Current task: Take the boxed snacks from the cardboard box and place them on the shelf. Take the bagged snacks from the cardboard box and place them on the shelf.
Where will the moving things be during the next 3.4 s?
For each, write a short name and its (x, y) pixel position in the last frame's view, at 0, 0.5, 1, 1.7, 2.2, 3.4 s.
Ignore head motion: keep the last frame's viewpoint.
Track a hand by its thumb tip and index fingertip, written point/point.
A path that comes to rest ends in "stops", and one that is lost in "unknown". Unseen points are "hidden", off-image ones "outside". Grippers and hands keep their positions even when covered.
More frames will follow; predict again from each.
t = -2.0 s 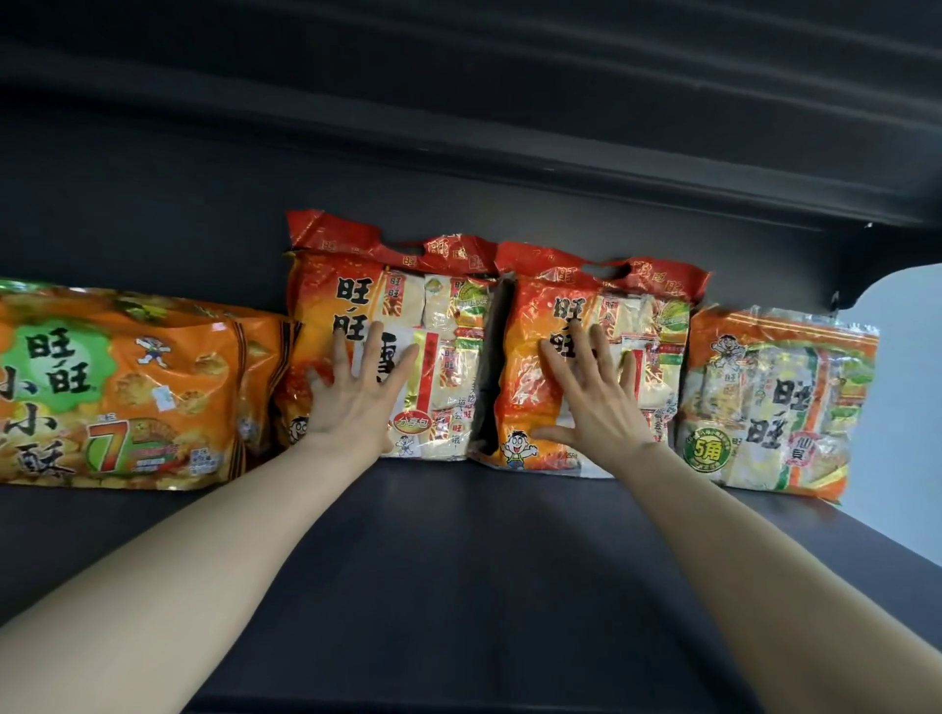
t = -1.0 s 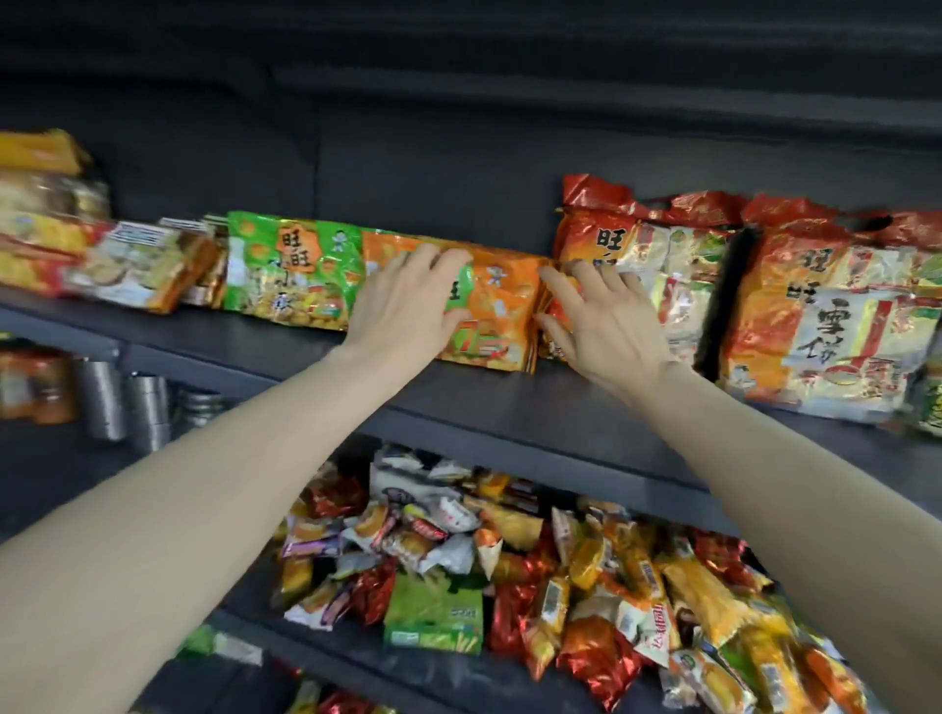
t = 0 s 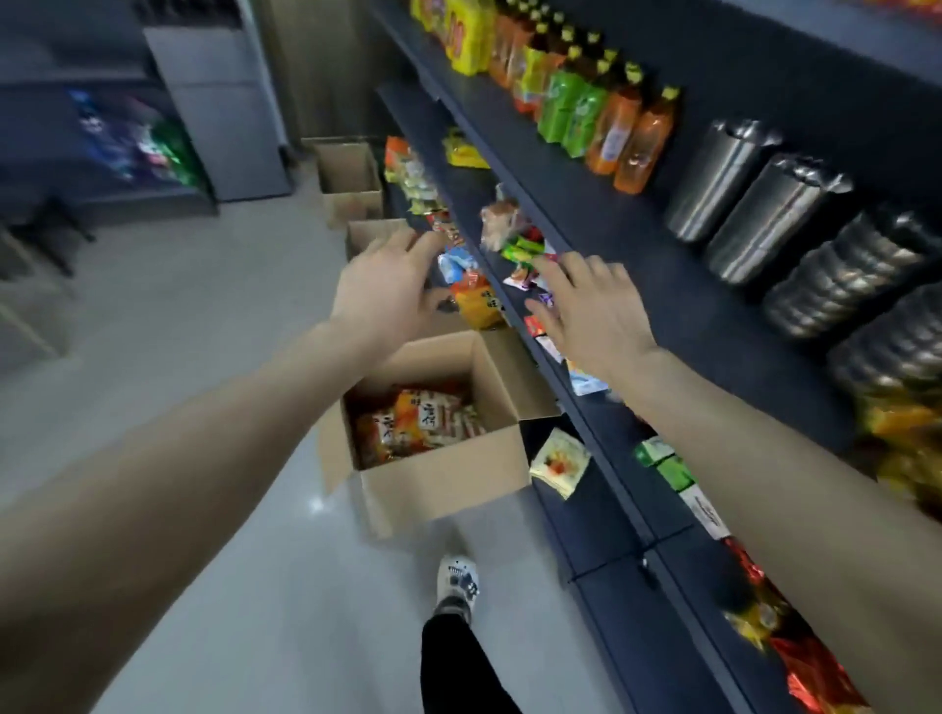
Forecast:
red-orange snow cracker bag: (430, 417) (430, 417) (430, 417) (429, 426) (441, 412) (457, 395)
left hand: (440, 291)/(436, 246) (376, 283)/(371, 261) (387, 351)/(381, 337) (410, 427)/(401, 402) (420, 425)/(410, 410) (410, 417)/(418, 414)
right hand: (535, 300)/(546, 266) (446, 275)/(447, 260) (442, 346)/(446, 334) (443, 417)/(461, 412) (448, 400)/(461, 403) (459, 390)/(473, 384)

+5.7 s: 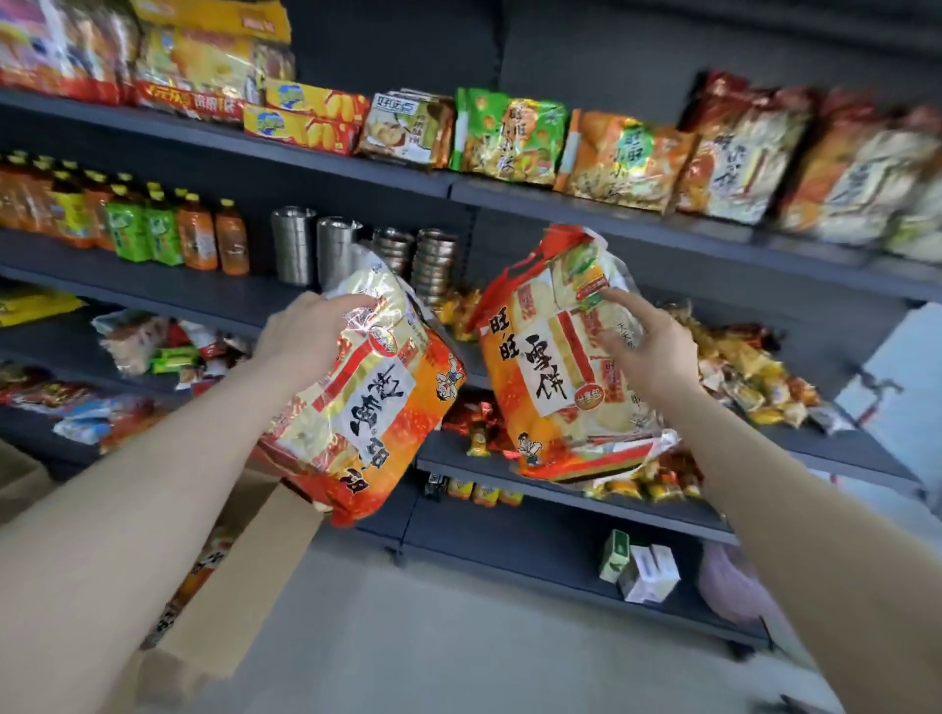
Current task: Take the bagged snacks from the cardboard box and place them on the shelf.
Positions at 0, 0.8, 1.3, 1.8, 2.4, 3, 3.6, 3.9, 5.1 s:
red-orange snow cracker bag: (567, 361) (897, 176) (864, 130) (798, 146) (835, 109) stops
red-orange snow cracker bag: (365, 395) (640, 223) (669, 176) (691, 186) (717, 185) (792, 157) (821, 200) (863, 221) (907, 178)
left hand: (325, 318)/(372, 289) (597, 150)/(627, 128) (626, 120)/(643, 99) (645, 137)/(656, 122) (682, 129)/(697, 112) (752, 165)/(716, 176) (774, 171)/(749, 151) (834, 156)/(815, 143) (759, 201)/(779, 157)
right hand: (602, 331)/(604, 291) outside (893, 128)/(919, 98) (773, 162)/(815, 127) (760, 142)/(773, 145) (867, 153)/(879, 182) (862, 147)/(874, 138) (905, 176)/(893, 183) (904, 181)/outside

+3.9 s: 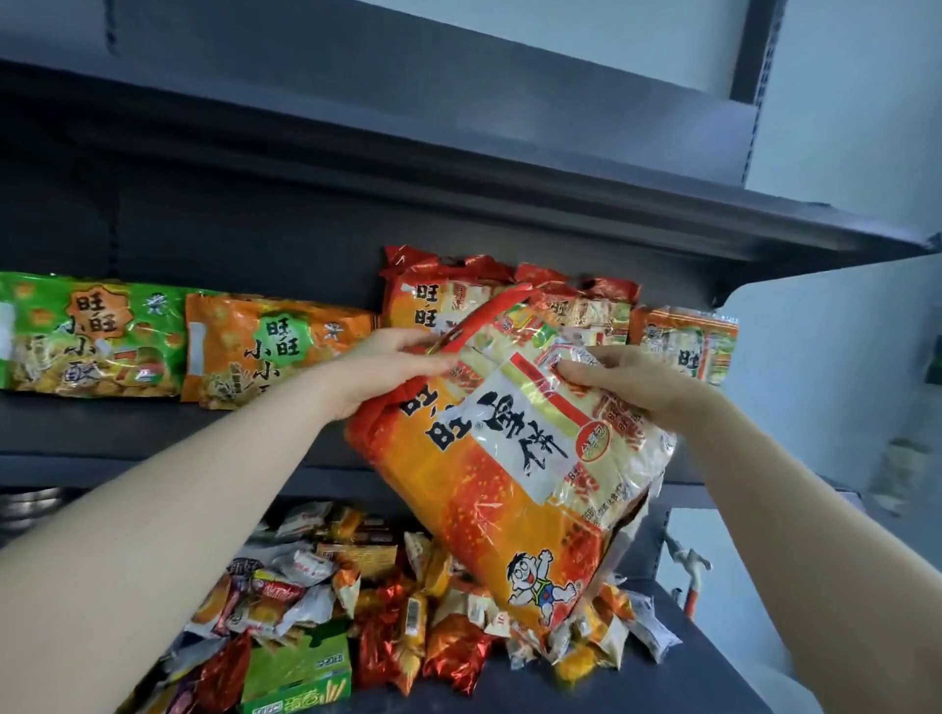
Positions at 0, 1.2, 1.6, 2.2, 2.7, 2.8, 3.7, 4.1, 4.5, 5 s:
red-orange snow cracker bag: (515, 456) (574, 353) (570, 355) (584, 352) stops
left hand: (462, 357)/(451, 335) (468, 385)/(475, 334) (465, 386)/(475, 335) (369, 392)/(370, 356) outside outside unknown
right hand: (560, 374)/(562, 376) (602, 350)/(628, 311) (570, 356)/(582, 317) (451, 364)/(455, 343) outside outside unknown

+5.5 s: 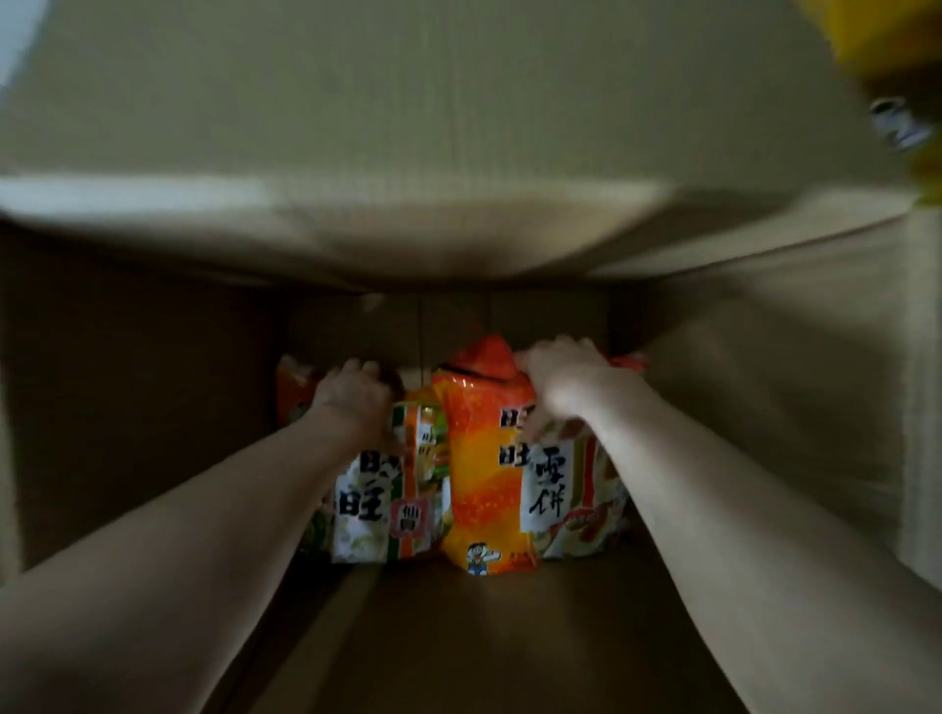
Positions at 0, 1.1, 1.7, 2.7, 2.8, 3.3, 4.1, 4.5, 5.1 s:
red-orange snow cracker bag: (537, 459) (625, 475) hidden hidden hidden hidden hidden hidden hidden
orange and white senbei cracker bag: (375, 471) (390, 501) hidden hidden hidden hidden hidden hidden hidden
left hand: (405, 449)/(390, 386) (389, 494)/(366, 439) unknown
right hand: (519, 428)/(513, 373) (625, 489)/(701, 471) unknown

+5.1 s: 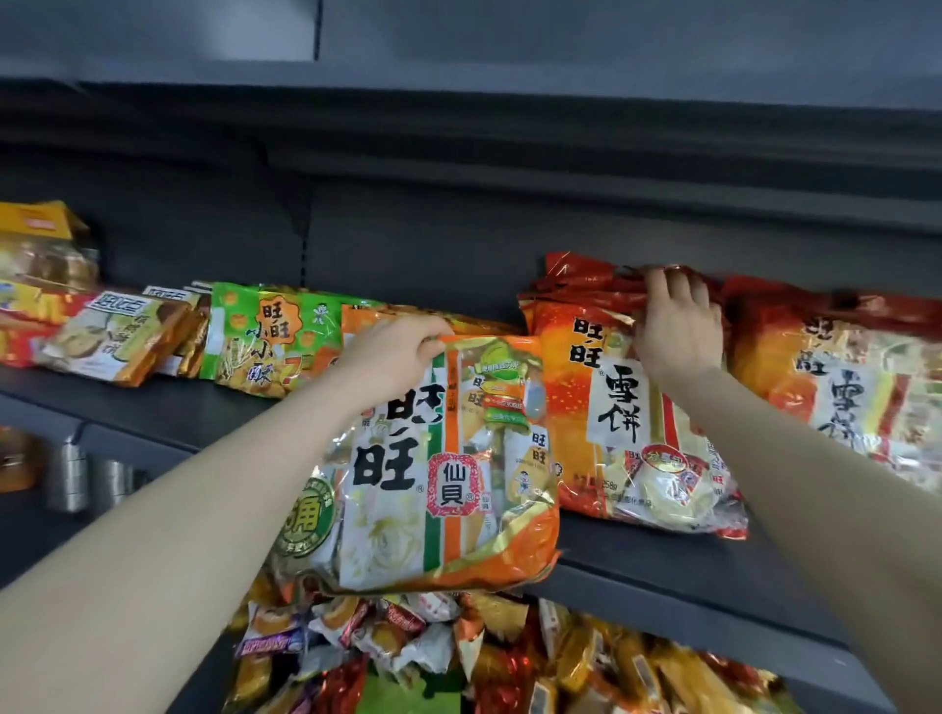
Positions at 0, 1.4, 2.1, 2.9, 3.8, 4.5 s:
red-orange snow cracker bag: (839, 390) (839, 390) (839, 390) (839, 390) (839, 390) (855, 413)
red-orange snow cracker bag: (633, 412) (568, 402) stops
orange and white senbei cracker bag: (419, 464) outside outside outside outside outside
left hand: (444, 337)/(454, 332) (724, 507)/(669, 433) outside outside outside (851, 490)/(860, 372)
right hand: (649, 319)/(658, 281) outside outside outside outside (938, 486)/outside

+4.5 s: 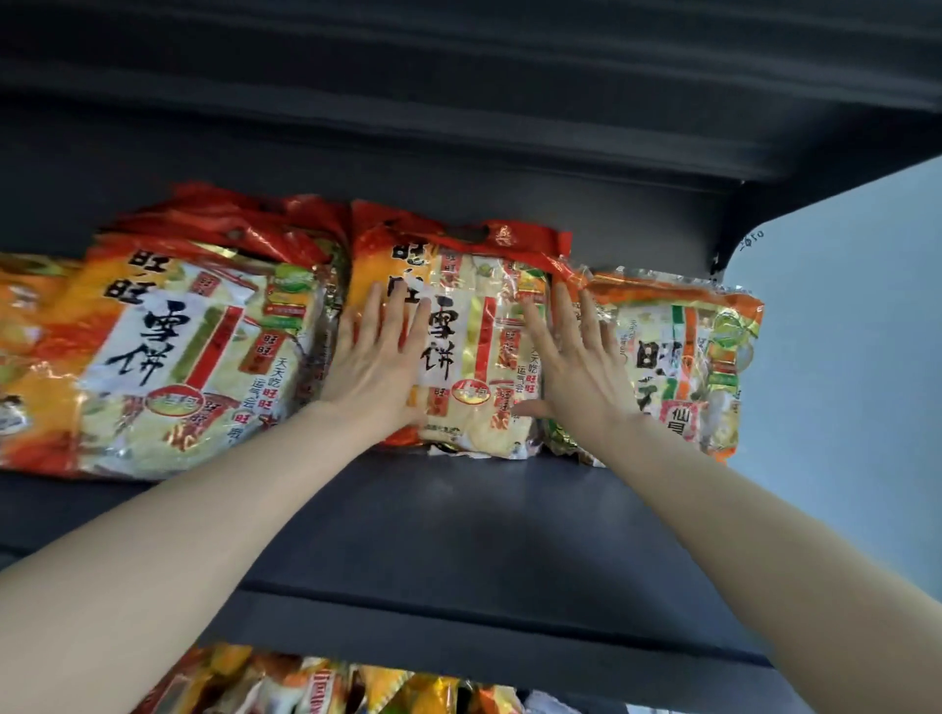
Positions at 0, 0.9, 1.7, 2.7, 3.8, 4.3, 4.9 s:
red-orange snow cracker bag: (449, 339) (443, 323) (434, 321) (439, 333) (439, 333) (446, 338) (448, 338)
orange and white senbei cracker bag: (659, 371) (635, 378) (630, 381) (641, 374) (646, 379) (656, 377) (656, 377)
left hand: (434, 415)/(420, 292) (563, 293)/(586, 257) (576, 269)/(570, 255) (559, 452)/(552, 438) (595, 425)/(629, 351) (408, 405)/(405, 275) (413, 405)/(396, 274)
right hand: (508, 402)/(533, 291) (722, 298)/(711, 264) (737, 300)/(726, 284) (746, 460)/(726, 447) (633, 408)/(683, 327) (487, 384)/(493, 288) (491, 292)/(531, 250)

